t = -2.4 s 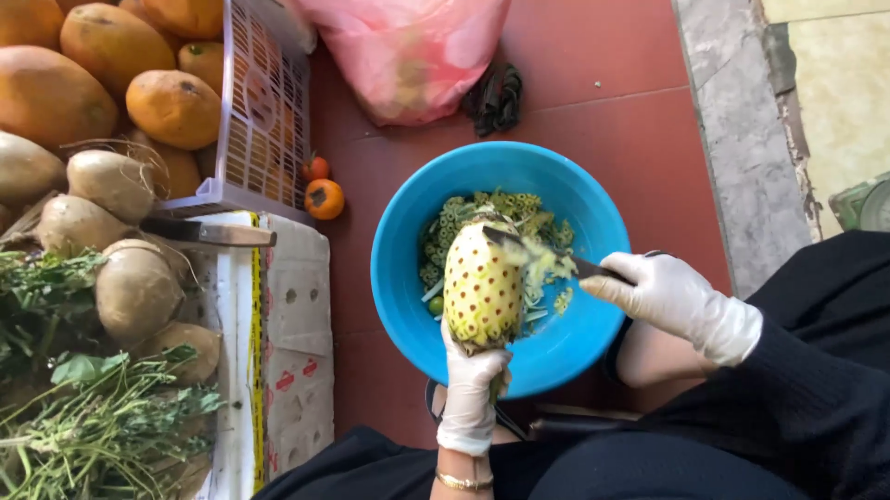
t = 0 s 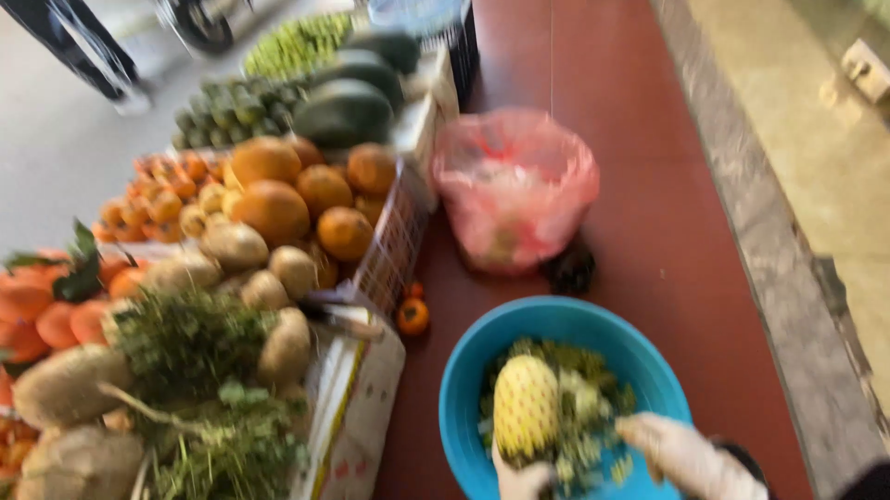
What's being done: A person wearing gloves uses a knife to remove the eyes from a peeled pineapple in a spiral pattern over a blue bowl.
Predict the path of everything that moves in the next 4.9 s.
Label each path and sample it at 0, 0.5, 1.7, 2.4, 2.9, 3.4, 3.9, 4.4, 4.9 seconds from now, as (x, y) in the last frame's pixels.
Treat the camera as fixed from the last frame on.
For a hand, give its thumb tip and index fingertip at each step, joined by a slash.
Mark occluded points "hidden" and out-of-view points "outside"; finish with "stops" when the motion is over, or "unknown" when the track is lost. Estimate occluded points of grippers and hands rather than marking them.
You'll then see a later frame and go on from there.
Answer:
peeled pineapple: (526, 407) (529, 380) (514, 369) (519, 372) stops
black-bladed knife with red handle: (609, 421) (618, 382) (615, 428) (563, 343) (591, 400) (562, 339) (588, 386) (578, 316) (622, 423)
left hand: (547, 462)/(509, 417) (554, 450)/(503, 392) (535, 415)/(489, 391) (547, 429)/(485, 394) (547, 426)/(496, 396) (549, 425)/(492, 394) (550, 428)/(488, 392) (552, 434)/(497, 392) (546, 422)/(512, 399)
right hand: (630, 423)/(628, 435) (642, 406)/(653, 395) (623, 458)/(637, 421) (561, 368)/(590, 365) (590, 426)/(613, 403) (558, 352)/(587, 371) (589, 406)/(611, 392) (586, 334)/(598, 351) (623, 444)/(637, 416)

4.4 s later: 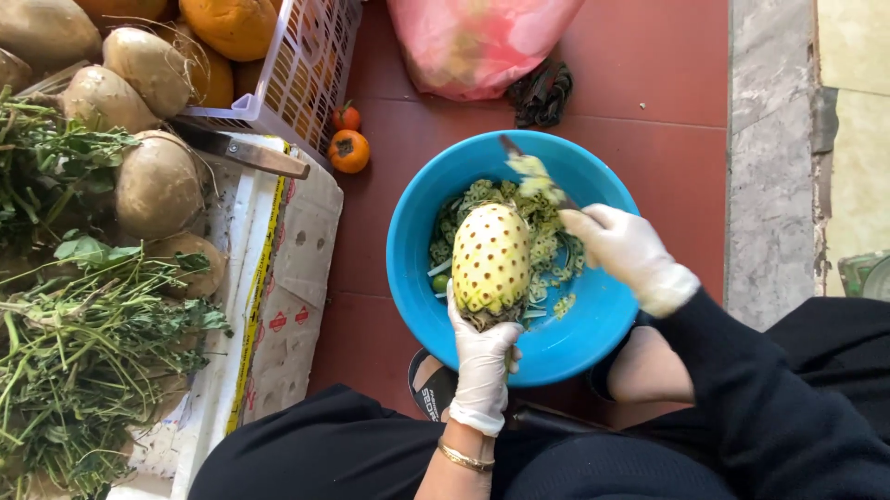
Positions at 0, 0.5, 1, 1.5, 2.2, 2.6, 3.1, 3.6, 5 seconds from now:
peeled pineapple: (491, 261) (483, 253) (485, 256) (473, 246) (479, 251) (482, 256) (487, 262) (496, 259) (491, 252)
black-bladed knife with red handle: (559, 197) (586, 317) (608, 211) (579, 305) (576, 303) (583, 298) (554, 253) (590, 262) (597, 263)
left hand: (514, 331)/(452, 281) (505, 315)/(466, 286) (513, 315)/(446, 279) (504, 299)/(420, 270) (501, 312)/(425, 266) (503, 319)/(426, 266) (506, 328)/(435, 273) (515, 326)/(443, 275) (508, 328)/(489, 274)
right hand: (568, 221)/(574, 239) (587, 340)/(601, 309) (604, 237)/(602, 260) (578, 327)/(594, 293) (573, 326)/(594, 295) (589, 326)/(591, 300) (549, 261)/(575, 258) (608, 284)/(606, 285) (617, 287)/(623, 270)

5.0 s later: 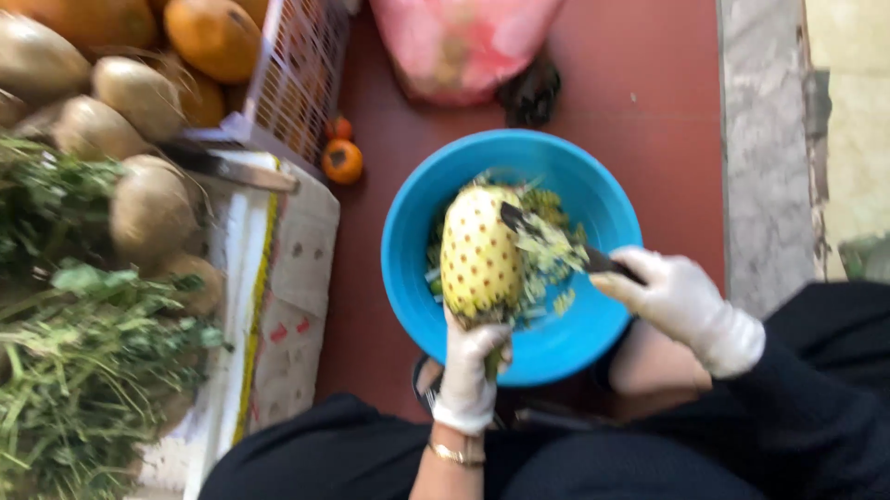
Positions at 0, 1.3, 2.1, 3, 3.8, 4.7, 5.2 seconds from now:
peeled pineapple: (481, 254) (525, 262) (489, 254) (452, 254) (426, 253) stops
black-bladed knife with red handle: (587, 258) (588, 206) (589, 300) (597, 257) (606, 265) (660, 225) (651, 228)
left hand: (501, 329)/(481, 276) (526, 345)/(505, 285) (511, 327)/(481, 283) (485, 309)/(441, 281) (421, 306)/(384, 243) stops
right hand: (607, 282)/(613, 263) (609, 239)/(603, 242) (592, 329)/(611, 291) (590, 284)/(613, 249) (617, 261)/(618, 276) (699, 251)/(654, 221) (676, 232)/(635, 217)

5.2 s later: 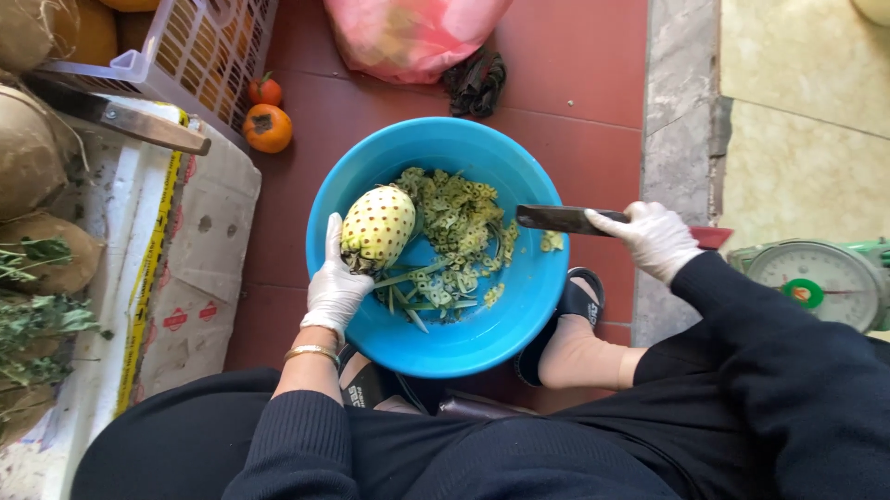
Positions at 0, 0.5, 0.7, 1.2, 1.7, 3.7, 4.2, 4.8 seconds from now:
peeled pineapple: (377, 229) (386, 221) (388, 217) (419, 201) (545, 265) (463, 249) (463, 255) (456, 244)
black-bladed knife with red handle: (601, 224) (687, 200) (623, 237) (599, 284) (602, 179) (633, 311) (576, 293) (568, 273)
left hand: (365, 281)/(332, 216) (379, 273)/(341, 208) (390, 275)/(340, 204) (424, 278)/(348, 198) (463, 307)/(499, 253) (420, 283)/(413, 254) (417, 298)/(410, 269) (423, 301)/(413, 270)
right hand: (623, 229)/(587, 211) (712, 202)/(656, 185) (636, 235)/(588, 225) (580, 275)/(570, 241) (658, 229)/(566, 251) (620, 294)/(590, 191) (558, 346)/(565, 209) (551, 313)/(579, 199)

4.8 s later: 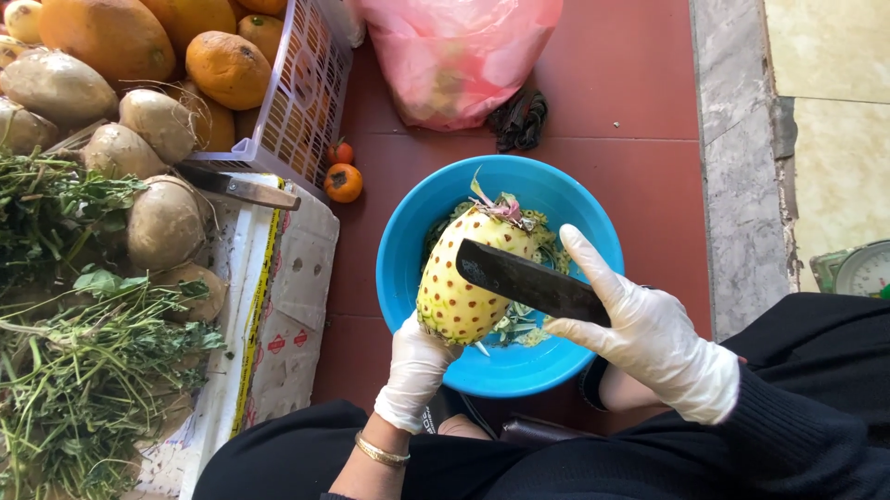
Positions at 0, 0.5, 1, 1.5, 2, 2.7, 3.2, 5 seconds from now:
peeled pineapple: (476, 275) (478, 280) (484, 283) (484, 292) (492, 300) (491, 309) (489, 314) (494, 307)
black-bladed knife with red handle: (567, 297) (579, 306) (569, 245) (560, 263) (575, 298) (567, 311) (564, 309) (550, 272)
left hand: (449, 326)/(440, 300) (458, 328)/(447, 300) (458, 332)/(446, 302) (459, 331)/(447, 302) (455, 335)/(443, 303) (456, 342)/(445, 308) (458, 342)/(447, 308) (464, 339)/(452, 303)
right hand: (556, 332)/(571, 234) (574, 341)/(584, 241) (566, 288)/(584, 195) (554, 300)/(580, 207) (591, 335)/(555, 242) (590, 351)/(546, 261) (584, 351)/(561, 246) (567, 294)/(554, 239)

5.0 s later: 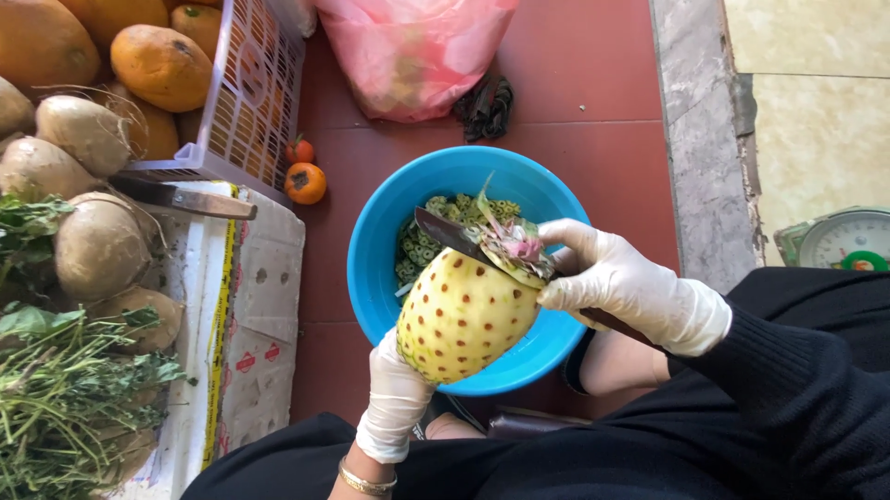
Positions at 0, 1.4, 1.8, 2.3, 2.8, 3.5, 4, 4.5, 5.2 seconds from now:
peeled pineapple: (469, 311) (434, 298) (443, 301) (429, 295) (448, 322) (453, 315) (443, 306) (447, 308) (448, 330)
black-bladed knife with red handle: (521, 274) (588, 322) (555, 312) (614, 282) (527, 323) (563, 323) (606, 345) (564, 329) (539, 314)
left hand: (440, 347)/(425, 311) (397, 326)/(371, 294) (401, 327)/(375, 294) (398, 328)/(373, 296) (400, 329)/(376, 296) (403, 329)/(381, 298) (403, 327)/(382, 301) (406, 325)/(387, 299) (408, 326)/(390, 300)
right hand: (540, 296)/(523, 238) (594, 373)/(593, 297) (561, 358)/(573, 297) (629, 335)/(619, 298) (541, 367)/(544, 305) (572, 371)/(582, 307) (601, 398)/(605, 321) (566, 362)/(571, 291) (549, 362)/(549, 299)

